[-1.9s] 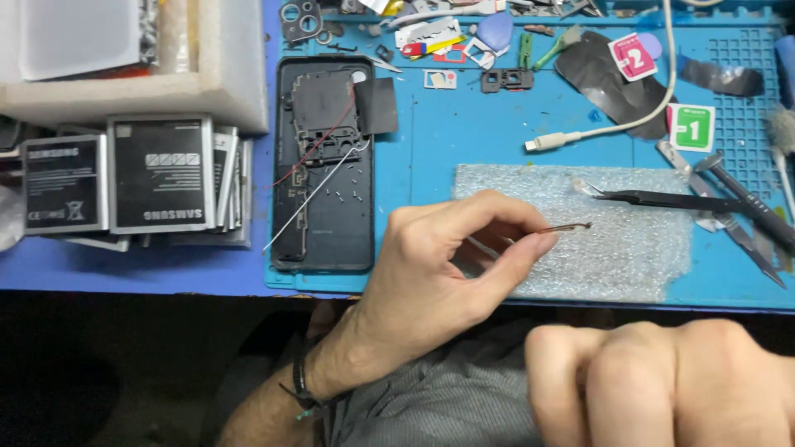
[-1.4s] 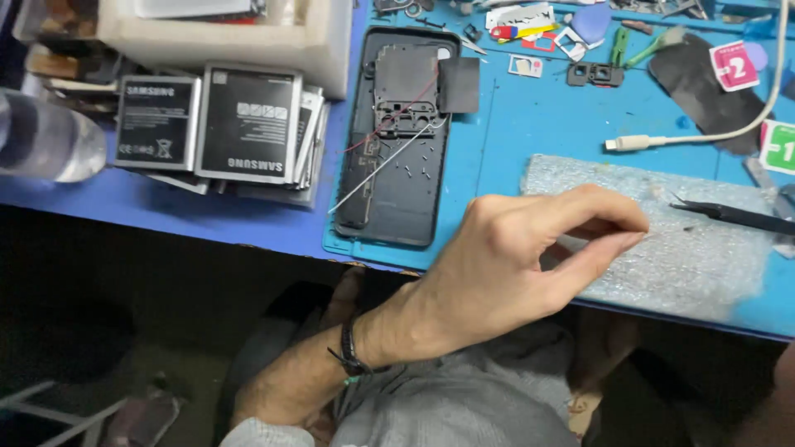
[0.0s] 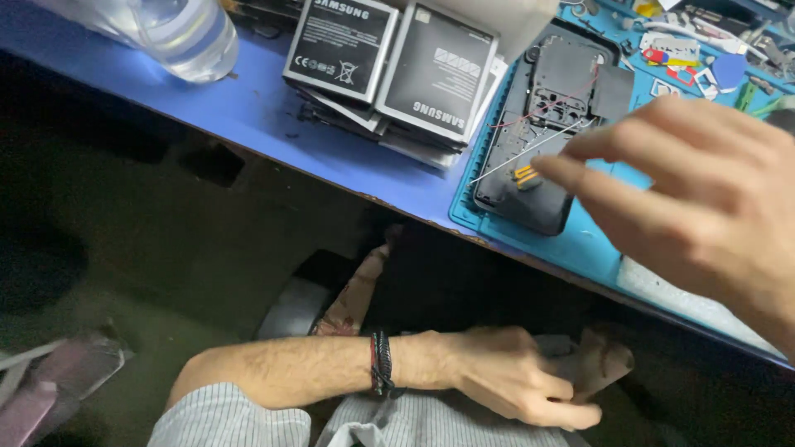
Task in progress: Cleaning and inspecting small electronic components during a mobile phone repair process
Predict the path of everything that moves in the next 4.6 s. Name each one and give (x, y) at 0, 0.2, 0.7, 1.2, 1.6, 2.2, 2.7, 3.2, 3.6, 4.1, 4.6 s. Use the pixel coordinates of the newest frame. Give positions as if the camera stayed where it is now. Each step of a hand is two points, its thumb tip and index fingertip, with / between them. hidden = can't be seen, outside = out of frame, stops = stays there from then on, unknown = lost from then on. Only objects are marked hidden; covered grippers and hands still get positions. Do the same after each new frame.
black phone loudspeaker module: (501, 165) (501, 165) (514, 152) (704, 97) (727, 248) (741, 268) (729, 271) (714, 260) (722, 277) (701, 271) (706, 271)
left hand: (557, 383)/(579, 409) (553, 378)/(573, 406) (551, 380)/(565, 399) (541, 373)/(559, 383) (548, 371)/(565, 377) (767, 306)/(773, 259) (763, 278)/(750, 248) (739, 272)/(748, 242) (748, 298)/(750, 255) (721, 298)/(726, 263) (731, 288)/(710, 259)
right hand: (565, 161)/(546, 160) (513, 222)/(495, 200) (516, 230)/(490, 192) (774, 99)/(793, 56) (788, 259)/outside (783, 295)/(790, 272) outside unknown

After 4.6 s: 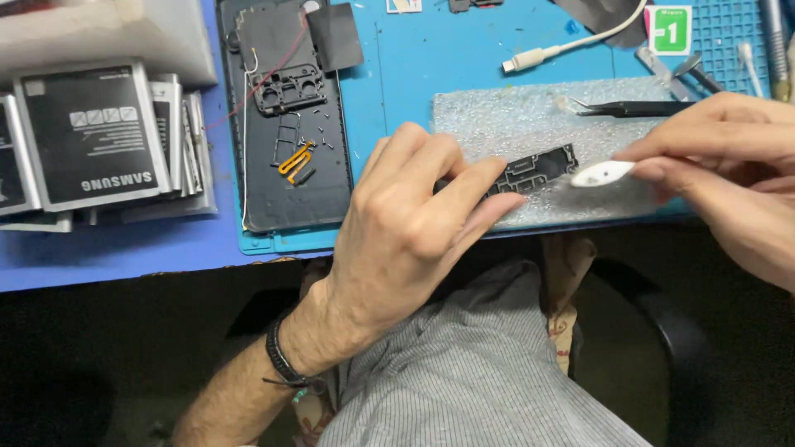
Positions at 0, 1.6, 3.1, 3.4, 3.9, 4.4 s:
black phone loudspeaker module: (519, 175) (540, 170) (567, 123) (573, 123) (573, 127) (571, 108)
white cleaning toothbrush: (627, 170) (719, 117) (597, 145) (608, 133) (579, 171) (582, 154)
left hand: (522, 193)/(488, 174) (531, 174)/(516, 165) (573, 88)/(556, 125) (578, 89)/(559, 127) (578, 93)/(556, 129) (570, 78)/(538, 113)
right hand: (635, 161)/(628, 154) (709, 119)/(688, 141) (611, 124)/(597, 132) (615, 119)/(603, 121) (605, 134)/(588, 141) (594, 132)/(578, 139)

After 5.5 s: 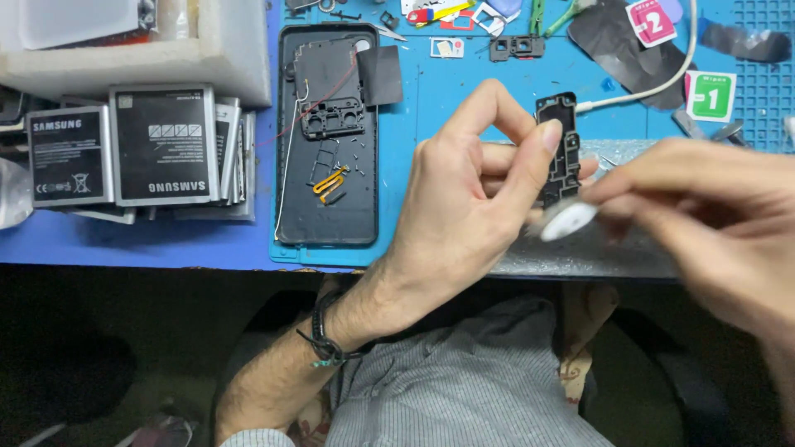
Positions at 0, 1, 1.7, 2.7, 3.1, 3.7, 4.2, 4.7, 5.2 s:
black phone loudspeaker module: (560, 156) (565, 198) (563, 200) (555, 204) (567, 205) (576, 154) (538, 151) (538, 156) (566, 158)
white cleaning toothbrush: (589, 211) (629, 152) (631, 169) (633, 162) (689, 147) (616, 210) (649, 183) (616, 191) (641, 205)
left hand: (558, 134)/(534, 156) (573, 159)/(557, 189) (575, 163)/(554, 192) (568, 167)/(556, 192) (572, 171)/(561, 197) (582, 178)/(573, 167) (545, 157)/(556, 142) (550, 168)/(554, 171) (564, 170)/(553, 193)
right hand: (622, 180)/(605, 180) (641, 154)/(622, 152) (649, 161)/(633, 159) (636, 169)/(619, 169) (718, 139)/(699, 125) (621, 170)/(627, 194) (661, 179)/(655, 168) (643, 167)/(633, 169) (659, 191)/(647, 193)

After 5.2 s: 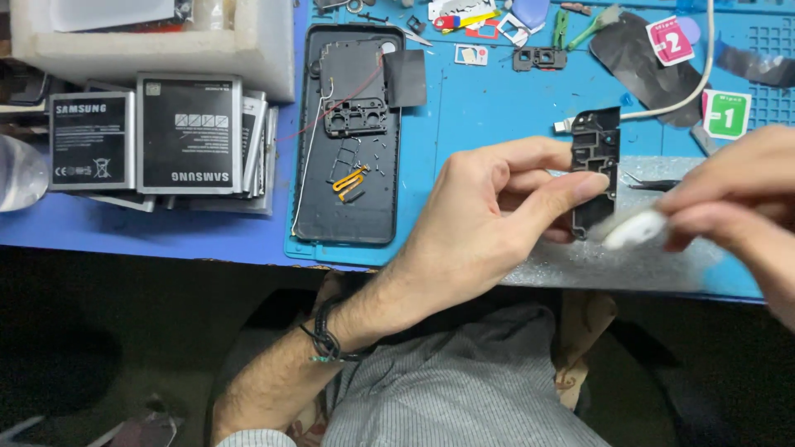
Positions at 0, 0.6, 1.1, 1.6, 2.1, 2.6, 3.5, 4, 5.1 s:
black phone loudspeaker module: (595, 171) (599, 200) (599, 204) (598, 202) (600, 201) (593, 207) (599, 203) (623, 207) (588, 179)
white cleaning toothbrush: (653, 221) (625, 219) (626, 215) (619, 218) (617, 221) (652, 163) (583, 273) hidden (658, 245)
left hand: (593, 182)/(578, 205) (597, 192)/(591, 229) (598, 196)/(588, 230) (593, 194)/(601, 221) (595, 195)/(606, 218) (594, 193)/(583, 232) (590, 186)/(592, 218) (609, 210)/(616, 201) (592, 172)/(583, 190)
right hand: (672, 208)/(659, 209) (653, 186)/(642, 188) (653, 175)/(637, 180) (644, 183)/(632, 184) (643, 189)/(630, 188) (656, 167)/(644, 162) (621, 234)/(606, 227) (684, 216)/(659, 182) (691, 236)/(668, 219)

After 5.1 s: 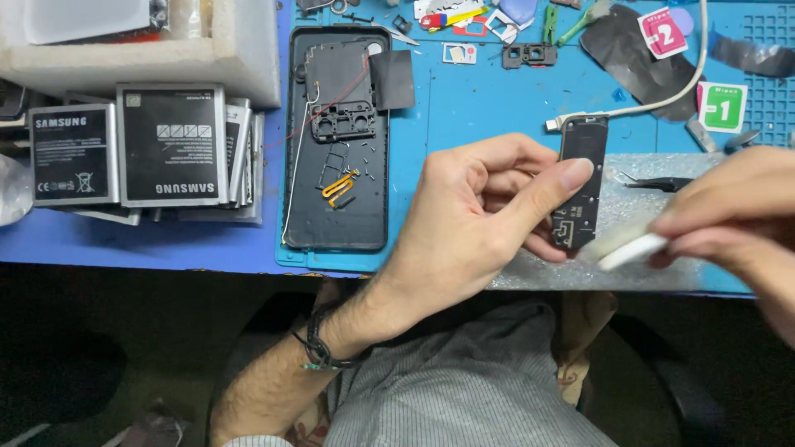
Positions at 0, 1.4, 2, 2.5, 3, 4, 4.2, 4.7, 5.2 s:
black phone loudspeaker module: (579, 181) (556, 176) (550, 173) (559, 176) (554, 169) (571, 172) (577, 192) (574, 197) (567, 172)
white cleaning toothbrush: (653, 242) (649, 185) (622, 184) (605, 214) (589, 240) (698, 177) (597, 254) (686, 119) (731, 134)
left hand: (582, 175)/(574, 192) (571, 179)/(552, 184) (570, 179)/(552, 189) (563, 169)/(553, 173) (562, 167)/(549, 170) (569, 171)/(589, 151) (571, 177)/(585, 180) (574, 182)/(598, 179) (573, 196)/(585, 169)
right hand: (687, 233)/(664, 216) (668, 172)/(649, 173) (636, 174)/(624, 173) (650, 177)/(631, 176) (639, 200)/(625, 198) (724, 167)/(704, 149) (636, 240)/(607, 240) (710, 122)/(678, 121) (749, 120)/(725, 112)

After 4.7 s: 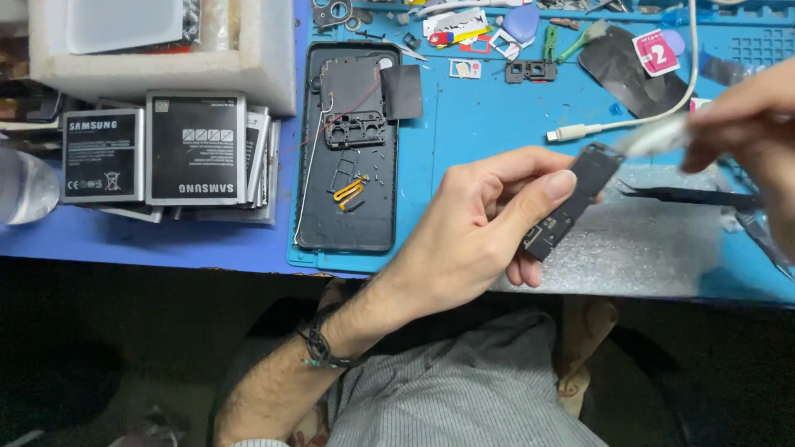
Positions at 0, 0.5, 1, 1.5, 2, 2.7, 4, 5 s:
black phone loudspeaker module: (571, 201) (564, 177) (569, 210) (581, 199) (576, 198) (579, 196) (562, 216) (566, 207)
white cleaning toothbrush: (677, 132) (725, 148) (665, 152) (577, 223) (571, 227) (559, 236) (674, 160) (623, 189)
left hand: (570, 186)/(594, 185) (570, 200)/(581, 175) (580, 215)/(577, 228) (566, 234)/(574, 230) (571, 235)/(571, 240) (575, 240)/(571, 240) (578, 219)/(596, 184) (575, 234)/(592, 193)
right hand: (700, 135)/(670, 134) (741, 134)/(718, 127) (698, 137)/(676, 134) (626, 185)/(601, 190) (620, 179)/(597, 186) (602, 200)/(582, 197) (698, 153)/(677, 137) (627, 187)/(616, 187)

